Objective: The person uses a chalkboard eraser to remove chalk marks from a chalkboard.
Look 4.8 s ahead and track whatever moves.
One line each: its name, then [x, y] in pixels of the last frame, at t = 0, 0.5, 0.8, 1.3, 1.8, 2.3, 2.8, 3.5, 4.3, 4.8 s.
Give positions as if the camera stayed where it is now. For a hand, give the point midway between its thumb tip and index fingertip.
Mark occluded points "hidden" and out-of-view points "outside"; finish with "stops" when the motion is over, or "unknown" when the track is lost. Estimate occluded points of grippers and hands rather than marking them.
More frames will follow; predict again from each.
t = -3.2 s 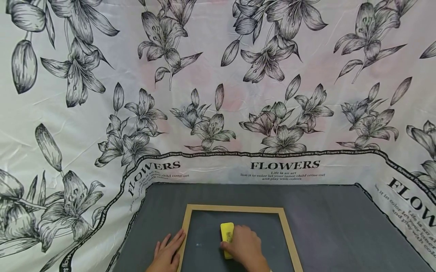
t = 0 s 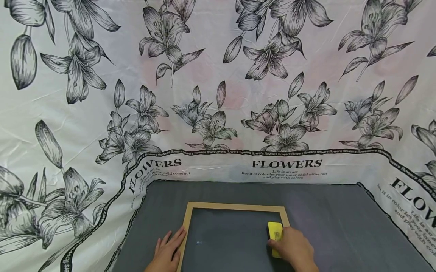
yellow chalkboard eraser: [277, 240] [275, 240] [271, 239] [263, 240] [253, 240] [245, 239] [240, 239] [234, 239] [227, 238] [223, 239]
right hand: [278, 239] [275, 240] [271, 240] [264, 241] [255, 239] [247, 239] [242, 239] [237, 238] [230, 238] [225, 238]

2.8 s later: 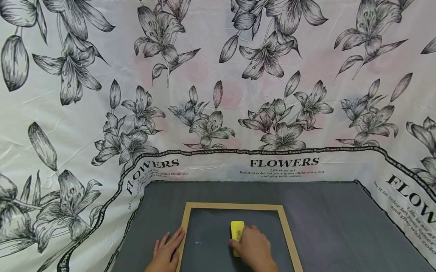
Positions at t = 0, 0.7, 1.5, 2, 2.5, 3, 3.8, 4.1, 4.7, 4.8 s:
yellow chalkboard eraser: [238, 238] [233, 238] [226, 238] [222, 239] [217, 239] [212, 239] [202, 241] [200, 241] stops
right hand: [240, 238] [235, 238] [228, 237] [224, 237] [219, 238] [215, 238] [205, 238] [203, 239] stops

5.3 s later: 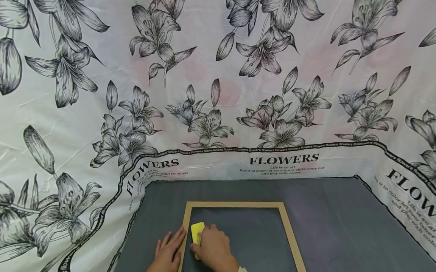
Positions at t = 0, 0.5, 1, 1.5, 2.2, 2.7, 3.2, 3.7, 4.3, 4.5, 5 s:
yellow chalkboard eraser: [199, 240] [199, 240] [200, 240] [204, 239] [200, 234] [200, 247] [231, 233] [308, 224] [308, 238] stops
right hand: [203, 238] [203, 237] [204, 238] [207, 238] [204, 232] [201, 246] [235, 232] [310, 220] [310, 237] [309, 230] [317, 200]

